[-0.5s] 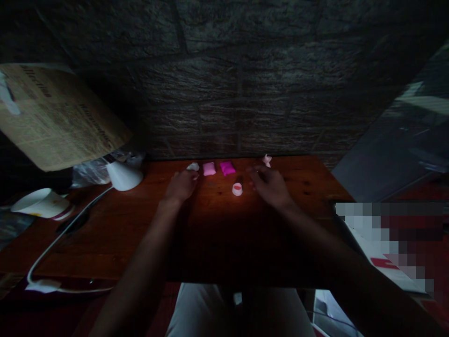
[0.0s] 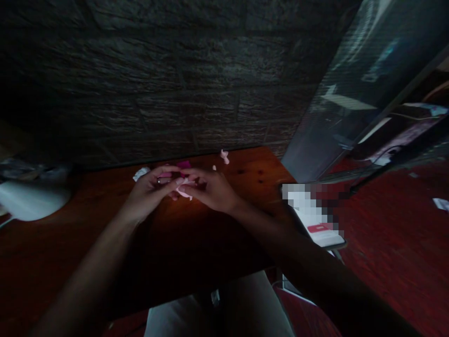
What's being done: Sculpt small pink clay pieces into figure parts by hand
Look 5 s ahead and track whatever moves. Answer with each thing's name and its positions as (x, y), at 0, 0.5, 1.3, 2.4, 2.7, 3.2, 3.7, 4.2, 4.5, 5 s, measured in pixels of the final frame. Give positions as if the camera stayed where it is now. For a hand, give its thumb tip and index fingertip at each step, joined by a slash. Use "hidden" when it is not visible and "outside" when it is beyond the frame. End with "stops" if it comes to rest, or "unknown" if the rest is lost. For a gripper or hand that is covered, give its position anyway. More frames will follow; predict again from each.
ragged lump of pale pink clay: (183, 190) (187, 184) (180, 183) (153, 190) (152, 194) (143, 192) stops
small pale pink clay piece: hidden hidden hidden (218, 141) (194, 169) (188, 177) (180, 175) (185, 179) (186, 180) (183, 178)
left hand: (185, 180)/(184, 172) (190, 187)/(191, 178) (181, 181)/(184, 172) (158, 187)/(162, 183) (153, 187)/(155, 188) (188, 179)/(193, 173) (188, 179)/(188, 177) (194, 184)/(193, 179) (192, 184)/(195, 175) (186, 182)/(189, 191)
right hand: (179, 190)/(174, 175) (187, 179)/(184, 167) (184, 184)/(181, 177) (218, 144)/(220, 143) (196, 171)/(196, 167) (187, 178)/(188, 174) (183, 176)/(180, 179) (186, 177)/(184, 175) (187, 179)/(186, 176) (188, 179)/(187, 176)

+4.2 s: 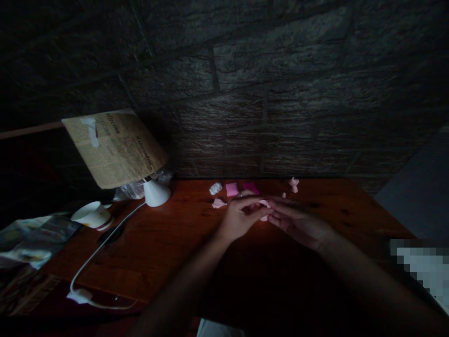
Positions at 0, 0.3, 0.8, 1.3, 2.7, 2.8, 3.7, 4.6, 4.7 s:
left hand: (273, 209)/(270, 203) (271, 209)/(274, 200) (264, 205)/(265, 214) (265, 200)/(268, 199) (265, 198)/(265, 199) (268, 202)/(266, 201) (269, 205)/(270, 211) stops

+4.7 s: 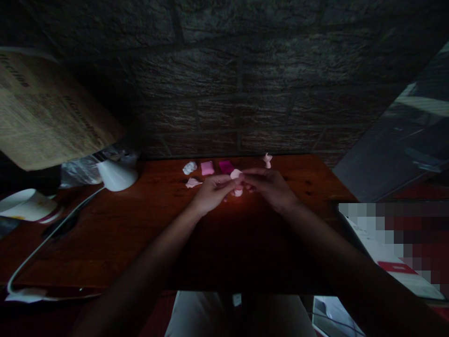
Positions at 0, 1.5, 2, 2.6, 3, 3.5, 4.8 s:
small pale pink clay piece: (236, 174) (237, 185) (236, 184) hidden hidden hidden hidden
left hand: (243, 182)/(243, 188) (238, 195)/(239, 190) (239, 195)/(240, 190) (239, 194)/(239, 191) (235, 190)/(236, 183) (235, 191)/(238, 186) (237, 195)/(238, 186)
right hand: (238, 177)/(237, 177) (239, 185)/(237, 187) (239, 184)/(235, 181) (236, 187)/(232, 182) (237, 188)/(232, 187) stops

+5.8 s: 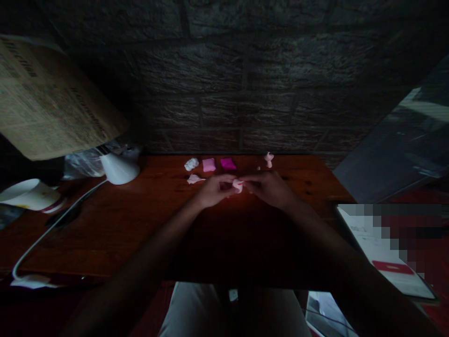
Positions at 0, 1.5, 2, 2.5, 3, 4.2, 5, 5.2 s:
rounded pink clay figure part with red inset: (238, 186) (236, 187) (236, 188) (236, 189) (237, 189) (237, 176) (239, 182) (239, 182)
left hand: (239, 190)/(241, 184) (240, 191)/(243, 186) (234, 182)/(238, 180) (236, 187)/(239, 184) (235, 188)/(239, 183) (240, 184)/(242, 173) (244, 185)/(244, 180) (244, 184)/(245, 179)
right hand: (245, 184)/(234, 183) (241, 187)/(232, 187) (239, 188)/(233, 185) (239, 189)/(234, 186) (240, 188)/(234, 184) (241, 175)/(238, 174) stops

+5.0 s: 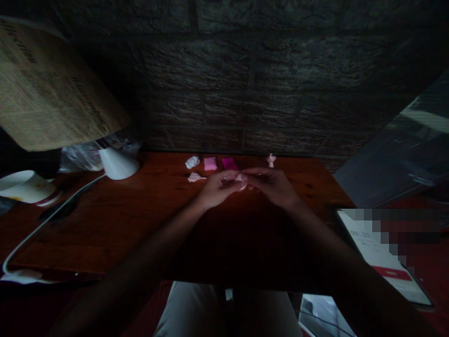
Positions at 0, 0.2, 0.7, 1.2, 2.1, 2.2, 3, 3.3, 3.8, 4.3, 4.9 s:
left hand: (247, 185)/(246, 180) (246, 184)/(248, 179) (247, 185)/(250, 180) (245, 182)/(245, 169) (244, 176)/(247, 170) (244, 176)/(247, 171) (244, 175)/(244, 171) (240, 172)/(243, 169) (242, 173)/(245, 165) (239, 169)/(241, 166) (240, 173)/(239, 165)
right hand: (242, 178)/(239, 176) (242, 177)/(238, 176) (242, 176)/(238, 174) (247, 172)/(240, 169) (243, 174)/(241, 171) (243, 175)/(241, 171) (242, 174)/(241, 171) (245, 171)/(243, 170) (248, 167)/(245, 171) (245, 169)/(242, 170) (240, 179)/(236, 168)

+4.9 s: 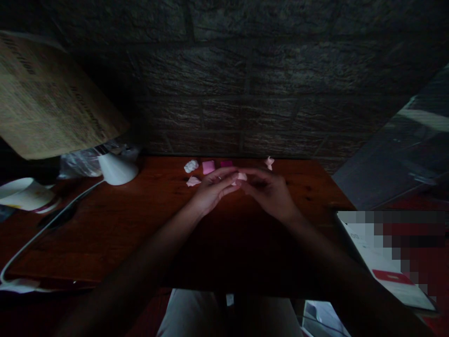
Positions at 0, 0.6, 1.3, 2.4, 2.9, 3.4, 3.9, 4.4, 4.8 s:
right hand: (238, 183)/(234, 172) (240, 184)/(233, 173) (242, 182)/(240, 171) (243, 181)/(238, 174) (242, 181)/(238, 173) (243, 183)/(240, 172) (242, 178)/(238, 171) (248, 169)/(246, 166) (251, 169)/(247, 165)

